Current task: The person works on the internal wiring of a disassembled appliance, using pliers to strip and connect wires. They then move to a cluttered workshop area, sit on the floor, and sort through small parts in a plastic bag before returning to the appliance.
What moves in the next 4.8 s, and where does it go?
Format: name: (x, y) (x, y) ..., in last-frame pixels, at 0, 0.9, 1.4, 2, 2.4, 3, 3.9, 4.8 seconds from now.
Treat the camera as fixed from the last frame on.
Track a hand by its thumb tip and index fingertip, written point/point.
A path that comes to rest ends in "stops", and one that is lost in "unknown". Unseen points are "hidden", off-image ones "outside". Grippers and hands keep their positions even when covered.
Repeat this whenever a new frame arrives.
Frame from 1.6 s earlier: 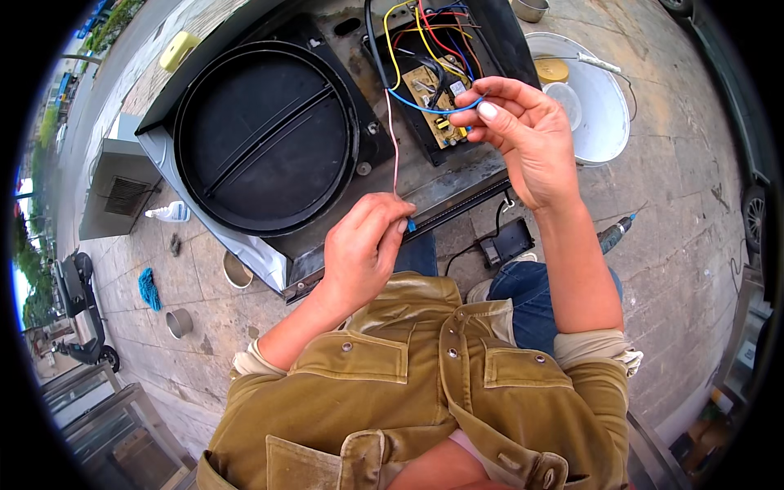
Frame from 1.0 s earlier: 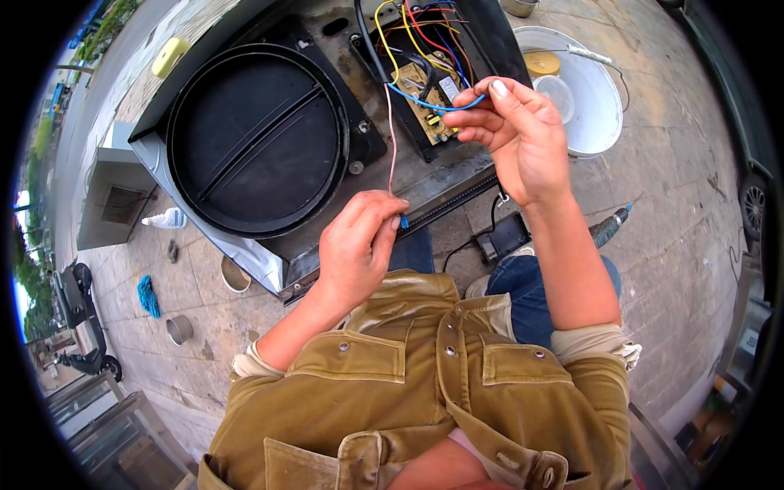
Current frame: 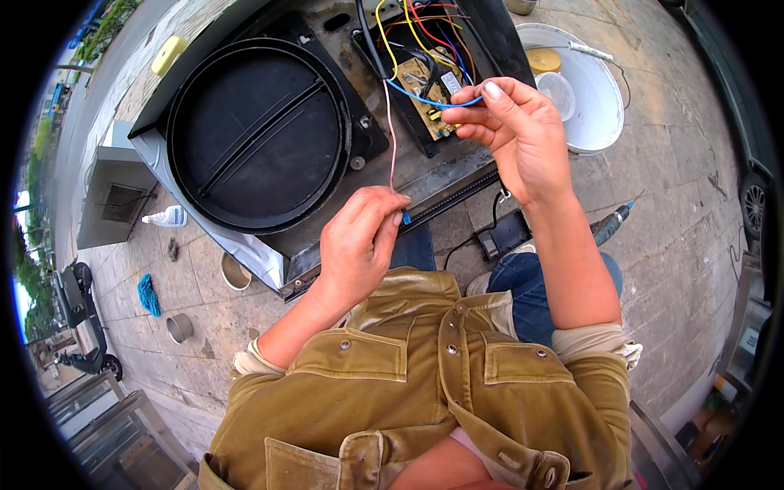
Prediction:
blue wire: (431, 103) (431, 100) (431, 101) (470, 94) (468, 97) (437, 104) stops
pink wire: (393, 137) (392, 138) (391, 138) (415, 135) (414, 136) (390, 139) (391, 138) (406, 143)
right hand: (495, 83)/(472, 89) (507, 82)/(472, 85) (509, 83)/(473, 85) (528, 107)/(518, 105) (543, 111)/(514, 111) (626, 139)/(604, 145) (534, 124)/(540, 94) (490, 111)/(502, 127)

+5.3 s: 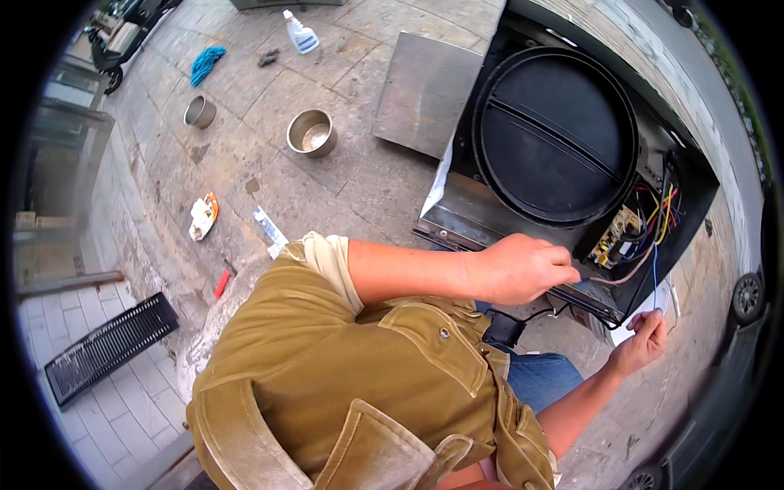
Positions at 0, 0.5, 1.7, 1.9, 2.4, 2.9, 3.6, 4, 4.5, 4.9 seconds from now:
pink wire: (625, 278) hidden (605, 243) (605, 243) (605, 243) (605, 243) hidden hidden hidden hidden
left hand: (555, 283)/(572, 279) (566, 285)/(571, 276) (536, 264)/(551, 262) (532, 259)/(549, 255) (541, 269)/(543, 247) (532, 282)/(539, 263) (342, 365)/(334, 350) (428, 433)/(416, 418) (589, 484)/(579, 475) (624, 444)/(615, 439)
right hand: (658, 311)/(641, 324) (680, 303)/(678, 298) (645, 364)/(636, 359) (643, 360)/(641, 355) (619, 322)/(626, 320) (611, 326)/(616, 323) outside outside outside (664, 489)/(663, 485)

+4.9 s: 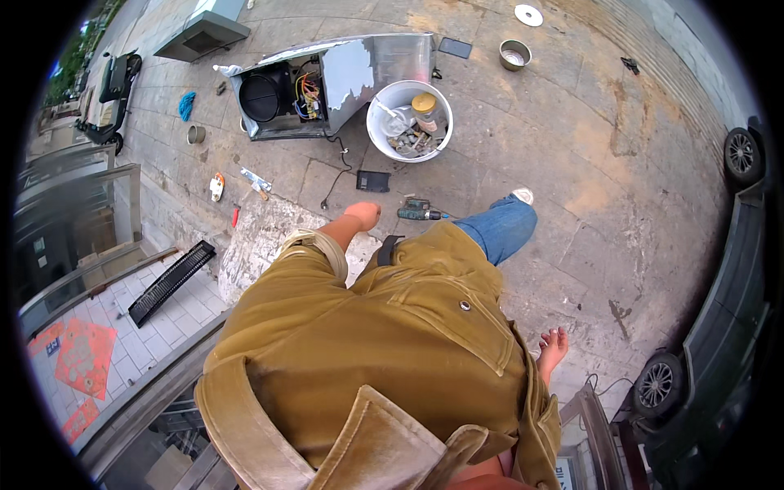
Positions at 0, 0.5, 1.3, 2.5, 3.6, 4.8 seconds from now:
metal wire-stripping pliers: hidden outside outside outside outside (555, 311)
left hand: (378, 217)/(378, 215) (439, 115)/(435, 117) (463, 19)/(460, 23) outside outside (548, 319)/(552, 308)
right hand: (554, 333)/(560, 329) (618, 233)/(617, 234) (653, 73)/(653, 77) outside outside (554, 131)/(525, 123)

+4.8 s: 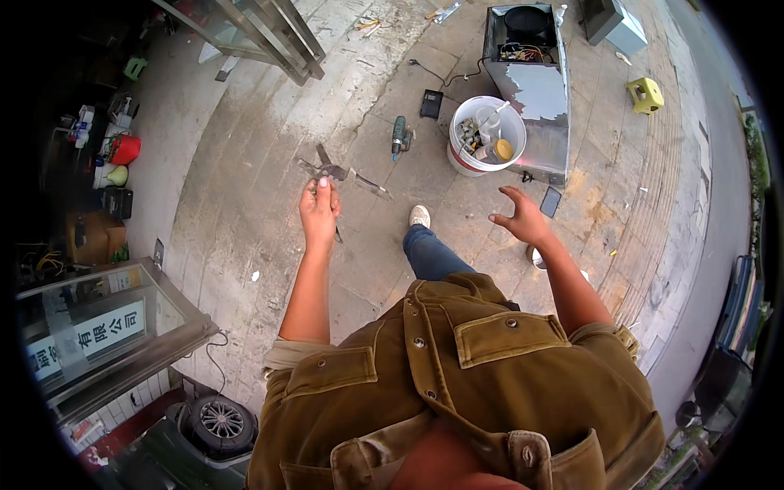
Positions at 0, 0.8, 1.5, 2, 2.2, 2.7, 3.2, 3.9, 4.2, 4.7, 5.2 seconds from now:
pink wire: hidden hidden hidden hidden hidden hidden (514, 54) (501, 39) stops
metal wire-stripping pliers: (334, 179) outside outside outside outside outside (486, 15) (479, 38) (487, 44) (485, 42) (476, 37)
left hand: (324, 178)/(332, 188) (301, 5)/(315, 5) outside outside outside (496, 21)/(501, 28) (503, 49)/(505, 50) (504, 37)/(506, 38) stops
right hand: (496, 215)/(503, 188) (306, 21)/(314, 24) outside outside outside/(471, 3) (457, 9)/(456, 14) (461, 33)/(462, 38) (474, 32)/(478, 39) (482, 32)/(485, 38) (481, 32)/(481, 36) (469, 31)/(475, 39)

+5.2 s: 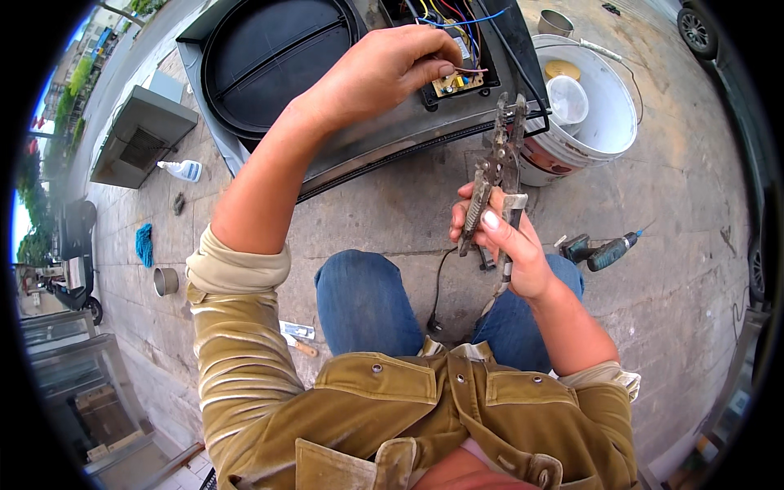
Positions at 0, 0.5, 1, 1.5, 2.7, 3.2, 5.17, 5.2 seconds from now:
blue wire: (466, 22) (466, 22) (466, 22) (466, 22) (466, 43) (482, 42) (473, 35) (472, 35)
metal wire-stripping pliers: (501, 174) (486, 134) (482, 134) (484, 132) (521, 186) (513, 117) (499, 106) (498, 106)
left hand: (447, 68)/(456, 56) (462, 68)/(463, 56) (459, 66)/(456, 57) (466, 83)/(451, 69) (448, 48)/(449, 16) (467, 46)/(470, 32) (464, 42)/(465, 19) (466, 44)/(466, 18)
right hand: (486, 214)/(462, 194) (471, 170)/(459, 168) (459, 170)/(463, 173) (459, 173)/(475, 173) (519, 239)/(488, 205) (503, 145)/(484, 146) (484, 137)/(467, 132) (484, 136)/(468, 132)

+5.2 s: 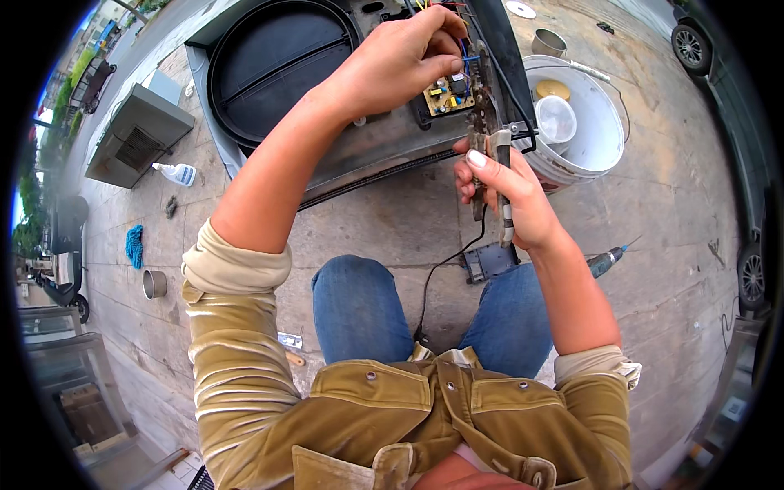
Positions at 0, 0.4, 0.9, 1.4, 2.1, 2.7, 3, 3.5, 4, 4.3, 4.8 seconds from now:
blue wire: (466, 59) (462, 55) (469, 55) (470, 58) (442, 68) (421, 77) stops
metal wire-stripping pliers: (486, 127) (480, 125) (479, 123) (478, 126) (472, 282) (475, 243) (467, 244) (484, 256) (480, 231) (470, 226) (487, 214)
left hand: (459, 68)/(461, 43) (457, 58)/(459, 36) (458, 56)/(465, 36) (467, 68)/(465, 45) (454, 88)/(458, 55) (399, 179)/(404, 150) (412, 187)/(404, 153) (518, 172)/(494, 129) (539, 140)/(483, 133) (547, 141)/(492, 137) (543, 138)/(494, 129)
right hand: (472, 156)/(457, 151) (461, 158)/(456, 153) (452, 155)/(462, 152) (449, 156)/(467, 155) (470, 286)/(456, 294) (483, 267)/(458, 262) (474, 261)/(451, 258) (488, 269)/(463, 268) (488, 243)/(465, 246) (484, 240)/(460, 242) (497, 226)/(474, 227)

